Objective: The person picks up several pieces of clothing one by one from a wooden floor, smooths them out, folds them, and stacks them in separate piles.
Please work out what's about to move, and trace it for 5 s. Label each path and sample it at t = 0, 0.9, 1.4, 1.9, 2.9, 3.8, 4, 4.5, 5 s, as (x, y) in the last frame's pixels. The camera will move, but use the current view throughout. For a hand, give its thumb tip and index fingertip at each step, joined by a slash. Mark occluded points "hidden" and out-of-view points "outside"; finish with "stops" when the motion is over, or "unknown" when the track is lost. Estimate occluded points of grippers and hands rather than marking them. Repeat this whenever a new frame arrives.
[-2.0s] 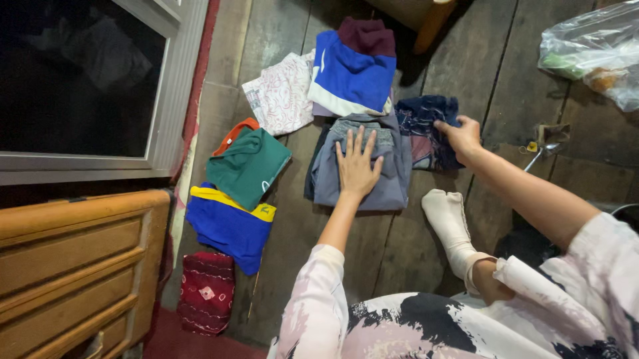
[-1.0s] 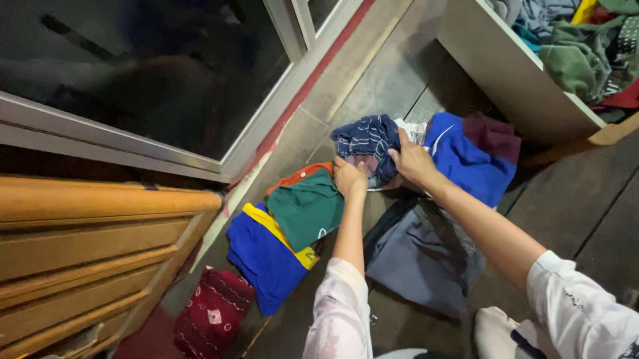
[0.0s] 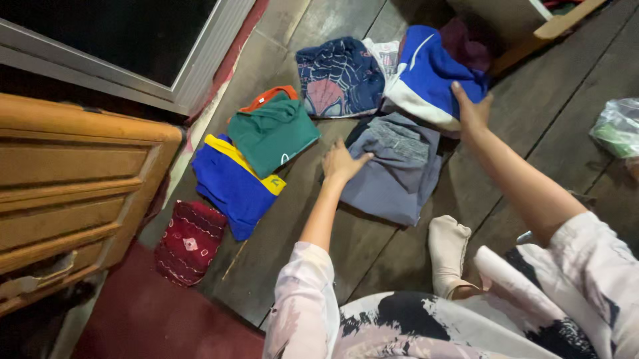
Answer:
blue, white and maroon garment: (436, 76) (388, 171) (411, 164) (447, 131) (476, 97) stops
folded gray and dark trousers: (387, 168) (360, 129) (394, 115) (391, 128) (403, 181) stops
light green T-shirt: outside outside outside outside outside (289, 187) (306, 202) (215, 150) (311, 157)
left hand: (372, 156)/(338, 137) (336, 155)/(345, 149) (392, 159)/(373, 134) (454, 154)/(468, 125) (439, 98)/(405, 48) (291, 211)/(244, 153) (261, 198)/(267, 176) (89, 188)/(74, 207) (273, 243)/(273, 242)
right hand: (455, 87)/(484, 87) (406, 174)/(404, 168) (437, 152)/(432, 147) (460, 143)/(490, 113) (459, 12)/(462, 1) (300, 208)/(301, 186) (326, 194)/(316, 170) (323, 97)/(322, 72) (429, 183)/(421, 181)

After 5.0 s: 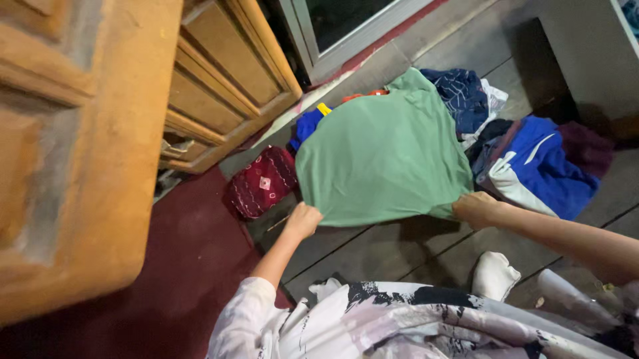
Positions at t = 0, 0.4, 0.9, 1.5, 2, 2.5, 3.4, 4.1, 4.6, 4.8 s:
light green T-shirt: (381, 160) (380, 140) (380, 157) (385, 170) (379, 175) (381, 188) (403, 181) (407, 179) (408, 185) (410, 184)
left hand: (314, 221)/(314, 220) (304, 172)/(307, 172) (305, 192)/(310, 192) (326, 150)/(332, 130) (310, 164)/(306, 160) (316, 192)/(293, 181) (391, 207)/(392, 186) (369, 177)/(370, 167) (362, 180)/(349, 173) (372, 199)/(350, 189)
right hand: (476, 221)/(468, 217) (450, 135)/(454, 128) (464, 176)/(468, 177) (420, 119)/(408, 92) (440, 136)/(435, 127) (417, 209)/(409, 196) (414, 158)/(389, 169) (399, 181)/(412, 172) (395, 196)/(397, 182) (389, 192)/(394, 175)

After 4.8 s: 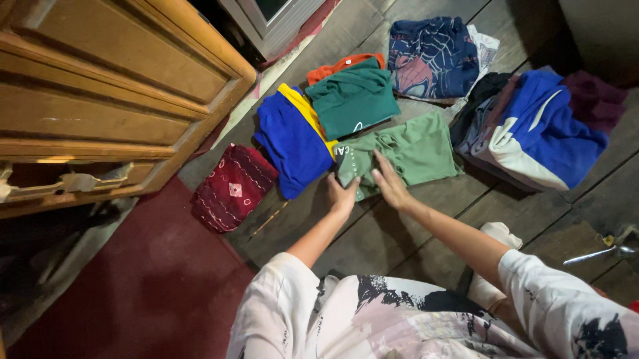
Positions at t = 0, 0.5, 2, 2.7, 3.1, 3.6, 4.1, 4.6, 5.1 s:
light green T-shirt: (397, 156) (404, 160) (343, 81) (336, 76) stops
red cartoon-print T-shirt: hidden hidden hidden outside outside outside outside (393, 62) (381, 154)
left hand: (358, 179)/(332, 171) (413, 176)/(397, 142) (340, 136)/(347, 114) (380, 116)/(387, 86) (602, 40)/outside (619, 57)/outside outside (416, 27)/(439, 4) (283, 114)/(295, 97)
right hand: (374, 172)/(377, 151) (433, 140)/(421, 143) (381, 133)/(359, 100) (429, 129)/(415, 101) outside outside outside (428, 90)/(424, 31) (362, 87)/(354, 81)

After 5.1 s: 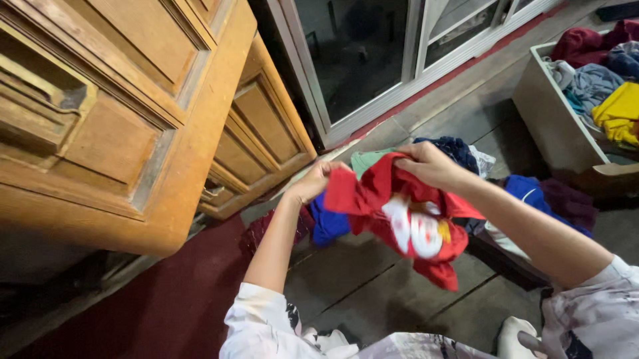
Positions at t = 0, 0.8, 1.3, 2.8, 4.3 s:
red cartoon-print T-shirt: (404, 211) (387, 180) (403, 142) (384, 196) (391, 223)
left hand: (342, 173)/(351, 165) (303, 181)/(313, 183) (315, 133)/(314, 122) (321, 220)/(325, 213) (333, 218)/(320, 206)
right hand: (396, 163)/(391, 160) (484, 204)/(477, 194) (517, 94)/(507, 90) (444, 206)/(440, 197) (421, 236)/(425, 230)

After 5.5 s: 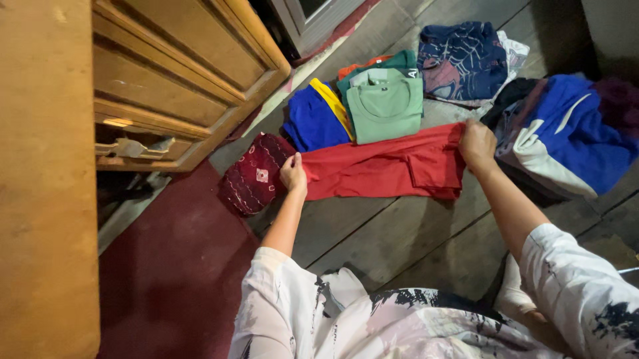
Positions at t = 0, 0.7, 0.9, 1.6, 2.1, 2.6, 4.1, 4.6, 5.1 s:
red cartoon-print T-shirt: (384, 167) (412, 163) (411, 160) (422, 170) (430, 177) (416, 173) (419, 121) (377, 86) (357, 60)
left hand: (298, 151)/(296, 155) (373, 173)/(368, 157) (367, 168)/(348, 159) (386, 183)/(378, 178) (431, 194)/(421, 175) (387, 145)/(372, 133) (378, 138)/(377, 132) (385, 138)/(375, 106) (354, 95)/(364, 69)
right hand: (466, 126)/(468, 127) (403, 159)/(397, 152) (398, 161)/(404, 143) (427, 190)/(440, 171) (460, 157)/(455, 145) (426, 132)/(429, 122) (446, 102)/(443, 103) (410, 113)/(422, 92) (382, 85)/(389, 64)

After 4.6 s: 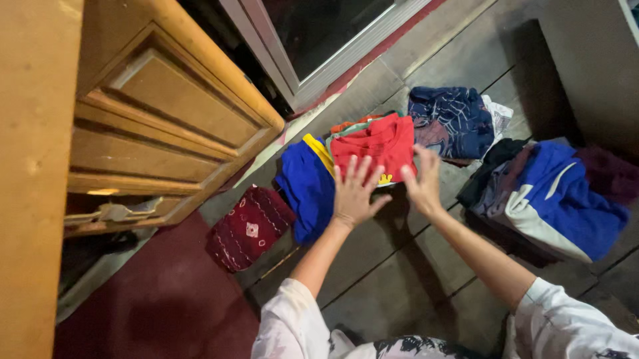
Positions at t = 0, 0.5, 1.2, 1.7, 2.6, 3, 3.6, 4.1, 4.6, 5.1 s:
red cartoon-print T-shirt: (373, 148) (353, 115) (369, 108) stops
red number 47 T-shirt: hidden hidden outside outside outside (402, 184) (441, 145) (399, 168) (385, 163) (380, 164)
left hand: (381, 193)/(371, 163) (350, 146)/(359, 123) (583, 162)/(600, 113) outside outside (409, 55)/(399, 35) (290, 68)/(287, 46) (265, 133)/(251, 116) (348, 197)/(336, 181) (334, 202)/(333, 204)
right hand: (406, 169)/(418, 149) (377, 137)/(384, 117) outside outside outside (457, 199)/(449, 188) (564, 113)/(583, 92) (394, 270)/(368, 235) (470, 196)/(461, 183) (467, 181)/(468, 174)

